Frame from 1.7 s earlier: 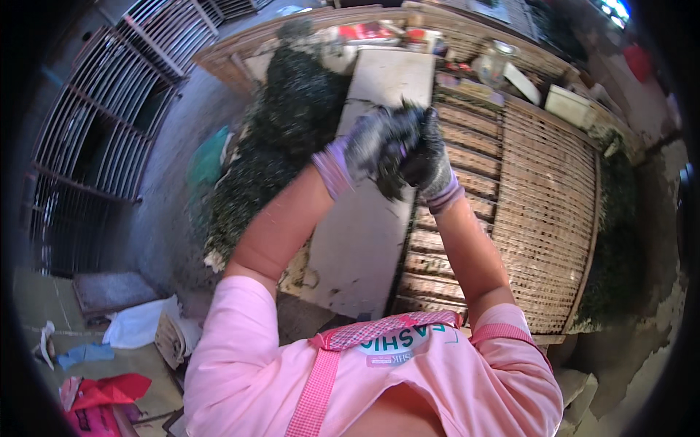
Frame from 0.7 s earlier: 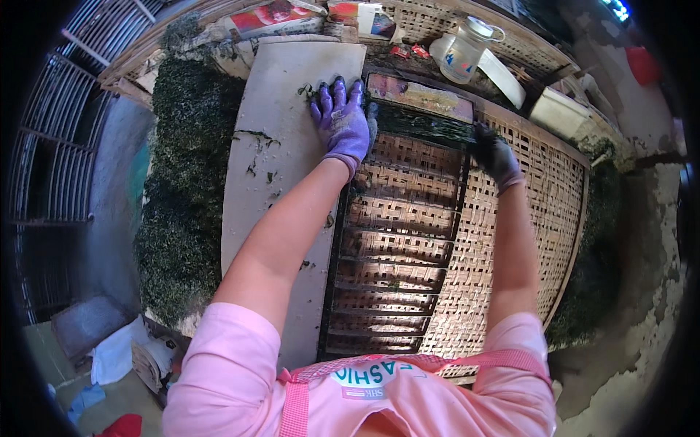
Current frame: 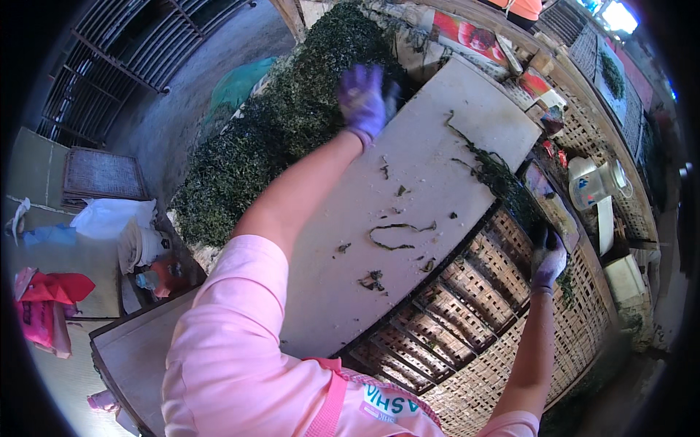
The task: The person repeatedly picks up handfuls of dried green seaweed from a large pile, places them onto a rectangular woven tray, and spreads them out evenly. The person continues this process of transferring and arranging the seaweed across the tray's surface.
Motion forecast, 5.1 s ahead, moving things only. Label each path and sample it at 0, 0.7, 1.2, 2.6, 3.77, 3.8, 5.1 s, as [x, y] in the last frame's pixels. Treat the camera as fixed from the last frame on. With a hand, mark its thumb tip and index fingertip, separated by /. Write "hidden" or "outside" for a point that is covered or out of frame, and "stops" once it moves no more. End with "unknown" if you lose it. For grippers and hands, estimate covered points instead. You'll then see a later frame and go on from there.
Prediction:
bunch of dark green seaweed: [514, 197] [517, 200] [565, 255] [537, 217] [567, 258] [565, 257] [568, 271]
left hand: [396, 96]/[390, 83] [343, 108]/[347, 98] [560, 205]/[581, 202] [343, 78]/[353, 79] [488, 178]/[504, 152] [498, 181]/[511, 158] [534, 227]/[546, 212]
right hand: [543, 227]/[547, 228] [547, 229]/[548, 228] [566, 233]/[566, 215] [510, 238]/[519, 207] [499, 230]/[504, 198] [499, 228]/[504, 198] [521, 249]/[541, 226]

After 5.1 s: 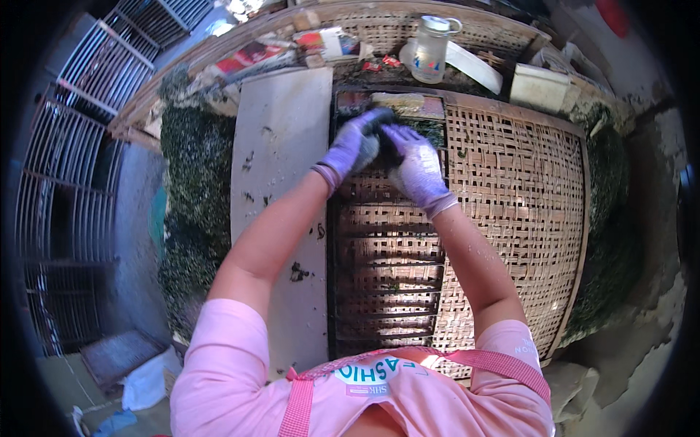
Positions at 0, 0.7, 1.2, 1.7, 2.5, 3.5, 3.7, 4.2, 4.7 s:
bunch of dark green seaweed: [394, 140] [365, 129] [388, 131] [376, 132] [345, 130] [345, 130] hidden hidden hidden
flat rectangular pressing block: [396, 104] [396, 104] [396, 104] [396, 104] [370, 99] [353, 142] [281, 203] stops
left hand: [384, 133]/[387, 115] [327, 116]/[325, 109] [297, 130]/[289, 120] [361, 137]/[371, 124] [344, 125]/[336, 111] [312, 313]/[294, 297] [325, 325]/[315, 306] [224, 352]/[213, 345] [205, 316]/[204, 306]
right hand: [394, 158]/[395, 127] [391, 119]/[390, 111] [347, 127]/[346, 123] [438, 148]/[423, 116] [401, 101]/[396, 86] [383, 135]/[390, 111] [291, 262]/[279, 243] [189, 295]/[174, 283] [160, 276]/[157, 269]

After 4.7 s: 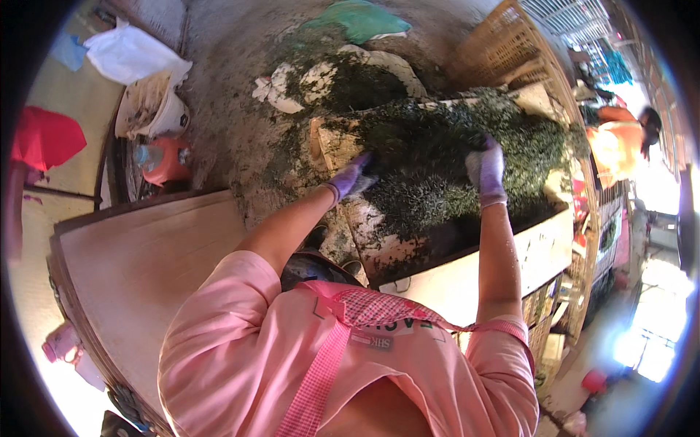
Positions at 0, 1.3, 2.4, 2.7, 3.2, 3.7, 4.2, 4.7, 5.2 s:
bunch of dark green seaweed: hidden [513, 139] [549, 59] [557, 80] [593, 174] [552, 322] [528, 347] [535, 289] [532, 304]
left hand: [366, 170]/[365, 157] [485, 167]/[497, 169] [593, 71]/[592, 85] [607, 58]/[606, 68] [631, 179]/[632, 186] [578, 324]/[570, 329] [534, 357]/[529, 358] [545, 268]/[548, 260] [534, 279]/[538, 276]
right hand: [459, 147]/[455, 133] [543, 130]/[558, 112] [450, 182]/[468, 165] [489, 142]/[499, 126] [550, 184]/[549, 167] [567, 314]/[573, 307] [532, 351]/[531, 340] [538, 302]/[540, 299] [528, 346]/[528, 347]

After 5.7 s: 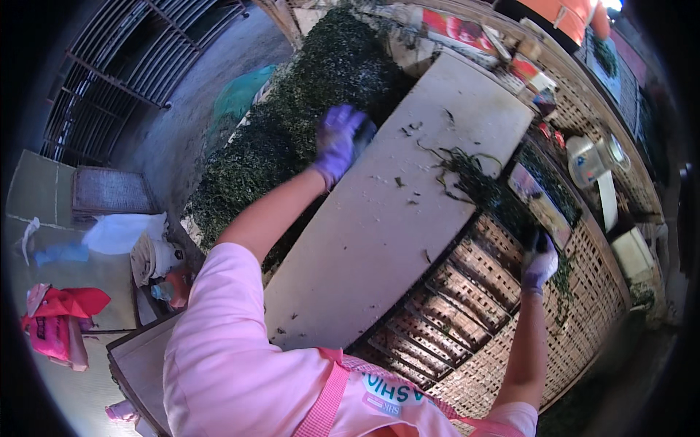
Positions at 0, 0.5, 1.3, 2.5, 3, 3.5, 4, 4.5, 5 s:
bunch of dark green seaweed: [505, 208] [513, 212] [513, 205] [514, 196] [511, 195] [510, 202] stops
left hand: [377, 132]/[368, 110] [376, 101]/[371, 104] [329, 104]/[339, 103] [313, 112]/[312, 99] [314, 110]/[319, 107] [439, 191]/[460, 175] [476, 282]/[484, 277] [435, 286]/[441, 272] [353, 136]/[352, 126]
right hand: [535, 231]/[538, 229] [542, 240]/[542, 234] [544, 233]/[545, 232] [538, 224]/[543, 222] [536, 226]/[540, 221] [503, 246]/[507, 220] outside [513, 392]/[514, 392] [501, 251]/[511, 239]

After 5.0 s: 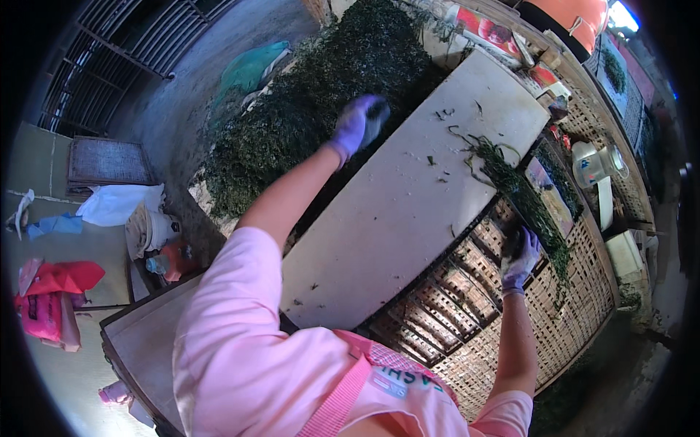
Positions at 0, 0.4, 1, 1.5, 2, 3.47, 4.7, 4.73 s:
left hand: [388, 113]/[387, 103] [365, 121]/[365, 110] [356, 79]/[370, 79] [530, 197]/[554, 197] [496, 208]/[516, 197] [548, 265]/[550, 265] [508, 183]/[518, 172] [504, 174]/[513, 162]
right hand: [512, 237]/[521, 227] [512, 244]/[523, 233] [513, 236]/[522, 225] [552, 239]/[560, 226] [518, 242]/[534, 221] [518, 239]/[534, 233] [527, 234]/[539, 212] [519, 223]/[528, 200]

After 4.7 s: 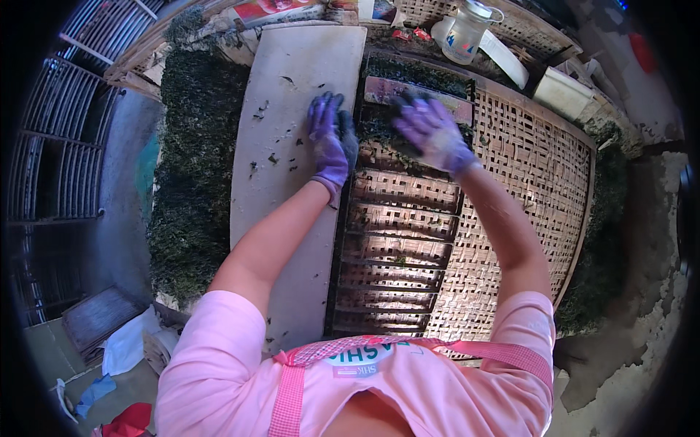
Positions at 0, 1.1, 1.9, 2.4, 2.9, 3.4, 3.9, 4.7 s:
flat rectangular pressing block: [405, 95] [401, 128] [355, 158] stops
bunch of dark green seaweed: [394, 131] [407, 96] stops
bunch of dark green seaweed: hidden hidden hidden [188, 254] [139, 255] [82, 228] [159, 243] [142, 256]
left hand: [347, 117]/[346, 100] [372, 123]/[365, 109] [326, 300]/[313, 280] [212, 309]/[196, 300] [177, 275]/[171, 263] [104, 252]/[110, 231] [136, 253]/[142, 250] [121, 237]/[128, 238]
right hand: [404, 146]/[393, 119] [427, 128]/[432, 108] [298, 234]/[292, 217] [193, 255]/[184, 240] [134, 246]/[120, 225] [61, 209]/[47, 193] [198, 242]/[194, 224] [171, 270]/[149, 248]

